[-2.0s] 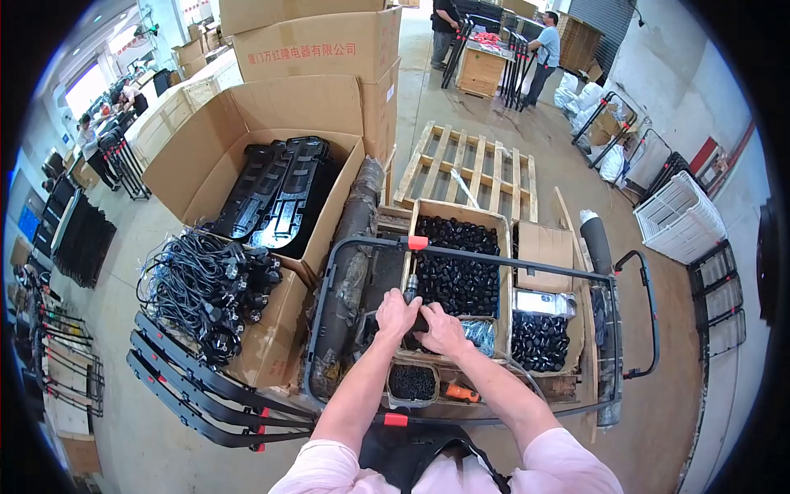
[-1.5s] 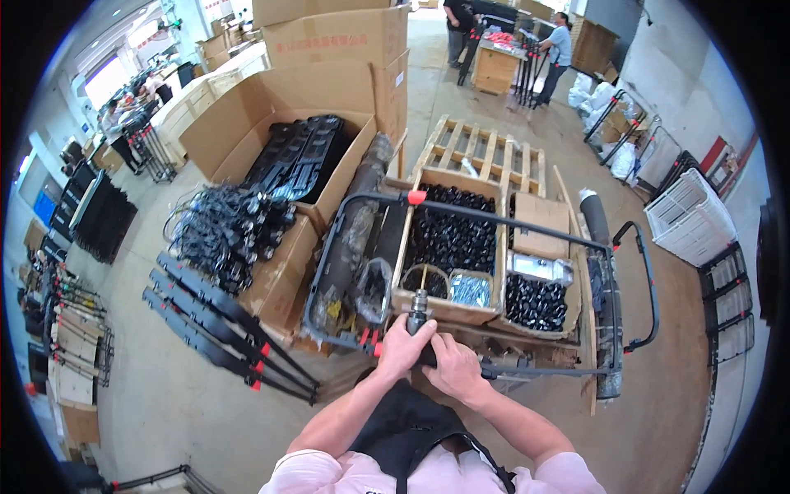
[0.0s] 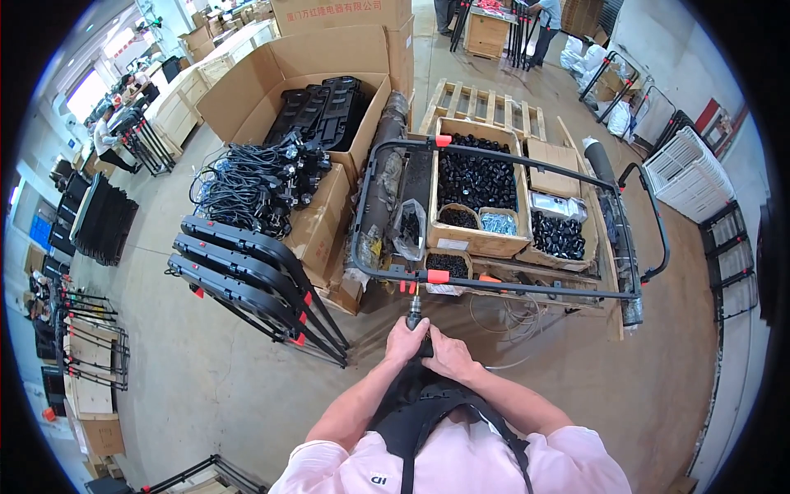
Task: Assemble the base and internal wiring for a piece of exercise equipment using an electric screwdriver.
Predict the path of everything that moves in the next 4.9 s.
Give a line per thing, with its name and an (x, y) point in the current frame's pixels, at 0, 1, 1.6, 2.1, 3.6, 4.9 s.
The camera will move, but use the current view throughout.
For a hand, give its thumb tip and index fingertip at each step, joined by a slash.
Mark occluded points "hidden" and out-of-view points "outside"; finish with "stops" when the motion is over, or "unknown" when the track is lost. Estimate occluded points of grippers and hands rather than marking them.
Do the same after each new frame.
black pistol-grip power drill: (417, 325) (415, 321) (412, 329) (425, 329) (426, 322) (542, 328)
left hand: (425, 321)/(414, 328) (423, 319)/(411, 325) (424, 326)/(411, 331) (435, 327)/(425, 334) (438, 320)/(423, 325) (512, 314)/(511, 311)
right hand: (424, 362)/(433, 327) (422, 359)/(426, 338) (424, 368)/(426, 343) (436, 366)/(442, 337) (437, 361)/(439, 338) (533, 345)/(544, 335)

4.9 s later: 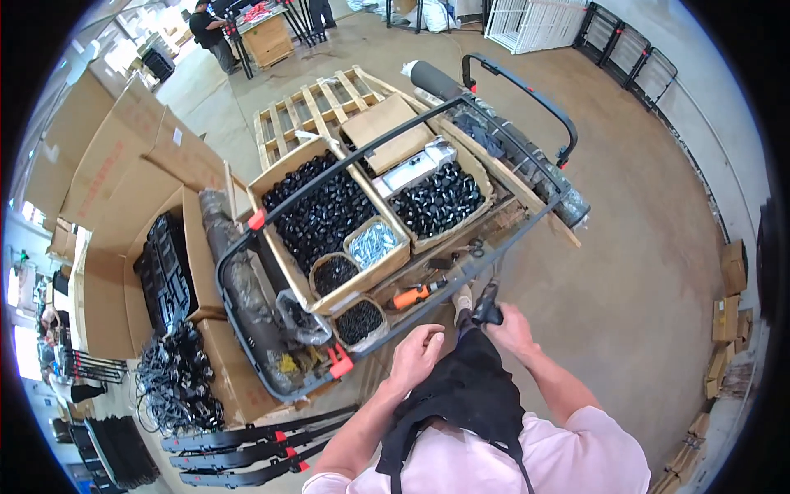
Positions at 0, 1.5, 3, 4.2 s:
black pistol-grip power drill: (488, 304) hidden (510, 245) (510, 245)
black metal base frame with red clips: (393, 232) (393, 232) (433, 217) (431, 217)
black plastic end cap: hidden (422, 203) (541, 198) (566, 201)
left hand: (439, 338)/(438, 331) (417, 206)/(417, 208) (451, 106)/(455, 100) (457, 105)/(456, 101)
right hand: (489, 330)/(494, 308) (426, 213)/(422, 210) (543, 204)/(540, 194) (561, 204)/(567, 199)

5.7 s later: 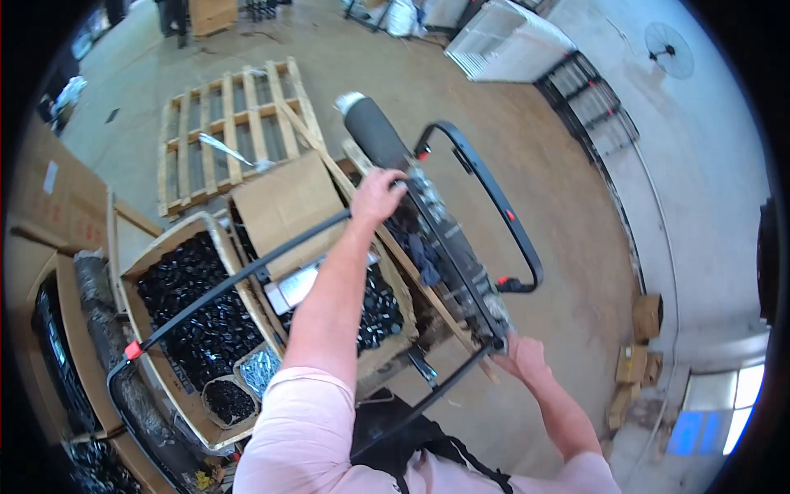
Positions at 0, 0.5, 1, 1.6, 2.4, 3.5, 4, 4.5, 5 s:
black metal base frame with red clips: (323, 340) (347, 336) (348, 333) (338, 332) (337, 332) (346, 336) (346, 337) (343, 333) (339, 331)
left hand: (401, 188)/(400, 178) (397, 184)/(403, 175) (407, 188)/(402, 167) (396, 181)/(373, 155) (408, 192)/(390, 175) (410, 189)/(393, 172) (411, 189)/(393, 173) (413, 190)/(392, 172) (397, 187)/(379, 172)
right hand: (491, 357)/(507, 351) (509, 357)/(512, 350) (507, 354)/(512, 346) (499, 336)/(506, 345) (493, 356)/(509, 343) (501, 364)/(510, 353) (507, 363)/(512, 355) (494, 346)/(506, 350) (494, 340)/(502, 356)

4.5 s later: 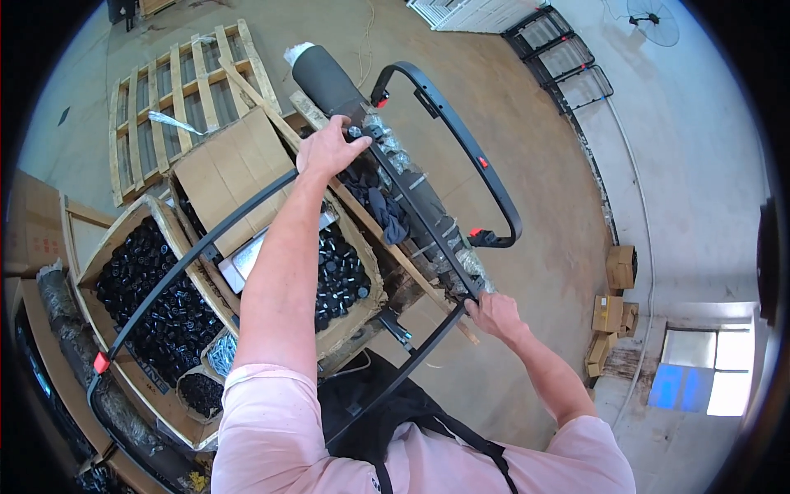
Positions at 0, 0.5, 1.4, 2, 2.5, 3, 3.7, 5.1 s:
black metal base frame with red clips: (304, 306) (299, 305) (288, 328) (274, 331) (256, 348) (250, 337) (235, 307) (239, 284)
left hand: (368, 141)/(344, 123) (350, 139)/(329, 125) (245, 307)/(244, 301) (303, 432)/(304, 435) (304, 430)/(304, 433) (300, 425)/(301, 428) (299, 419)/(296, 418) unknown
right hand: (469, 305)/(481, 308) (468, 298)/(478, 314) (437, 218)/(437, 216) (373, 125)/(375, 126) (370, 127)/(370, 126) (355, 135)/(357, 116) (338, 121)/(356, 115) (341, 415)/(346, 383)

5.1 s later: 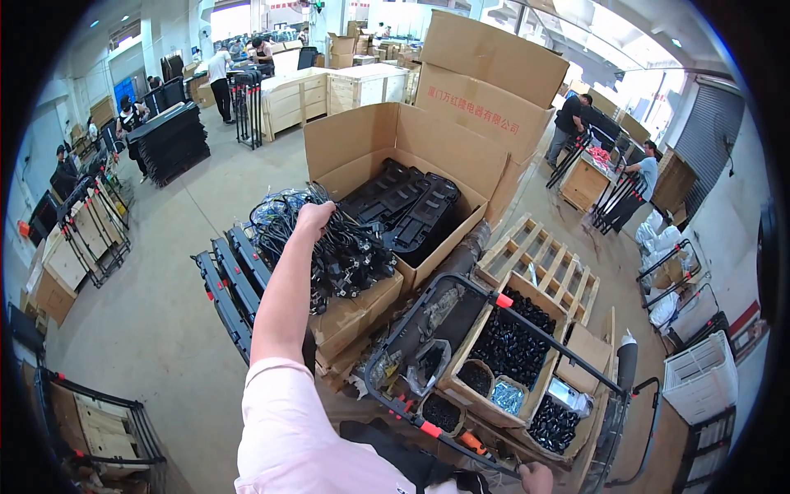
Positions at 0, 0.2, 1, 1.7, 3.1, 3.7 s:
black power cord: (316, 207) (314, 205) (311, 181) (257, 136) (518, 477) (538, 489)
left hand: (333, 206)/(331, 216) (329, 201)/(326, 198) (313, 185)/(327, 197) (269, 138)/(284, 160) (532, 486)/outside (493, 488)/(491, 478)
right hand: (521, 469)/(531, 465) (521, 470)/(525, 470) (512, 481)/(515, 478) outside/(503, 488) (614, 411)/(609, 414) (627, 439)/(613, 448)

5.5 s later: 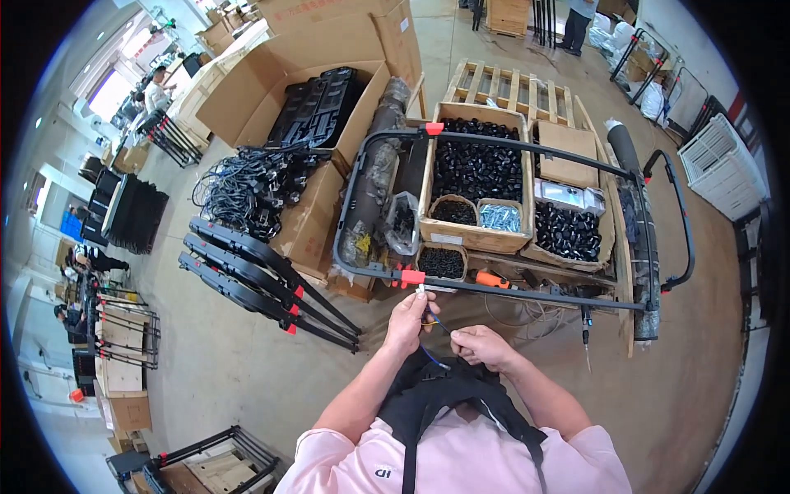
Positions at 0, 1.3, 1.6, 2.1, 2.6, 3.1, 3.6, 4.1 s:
black power cord: (447, 363) (386, 323) (380, 319) (375, 321) (377, 314) (372, 314) (366, 318) (367, 298)
left hand: (422, 294)/(434, 298) (376, 288)/(384, 293) (376, 285)/(380, 293) (375, 287)/(381, 295) (368, 286)/(378, 294) (371, 333)/(377, 331) (365, 330)/(372, 335) (362, 321)/(370, 318)
right hand: (453, 334)/(459, 352) (388, 322)/(388, 338) (383, 319)/(383, 335) (373, 320)/(372, 335) (374, 311)/(368, 318) (371, 294)/(365, 296) (382, 266)/(395, 270) (400, 225)/(396, 235)

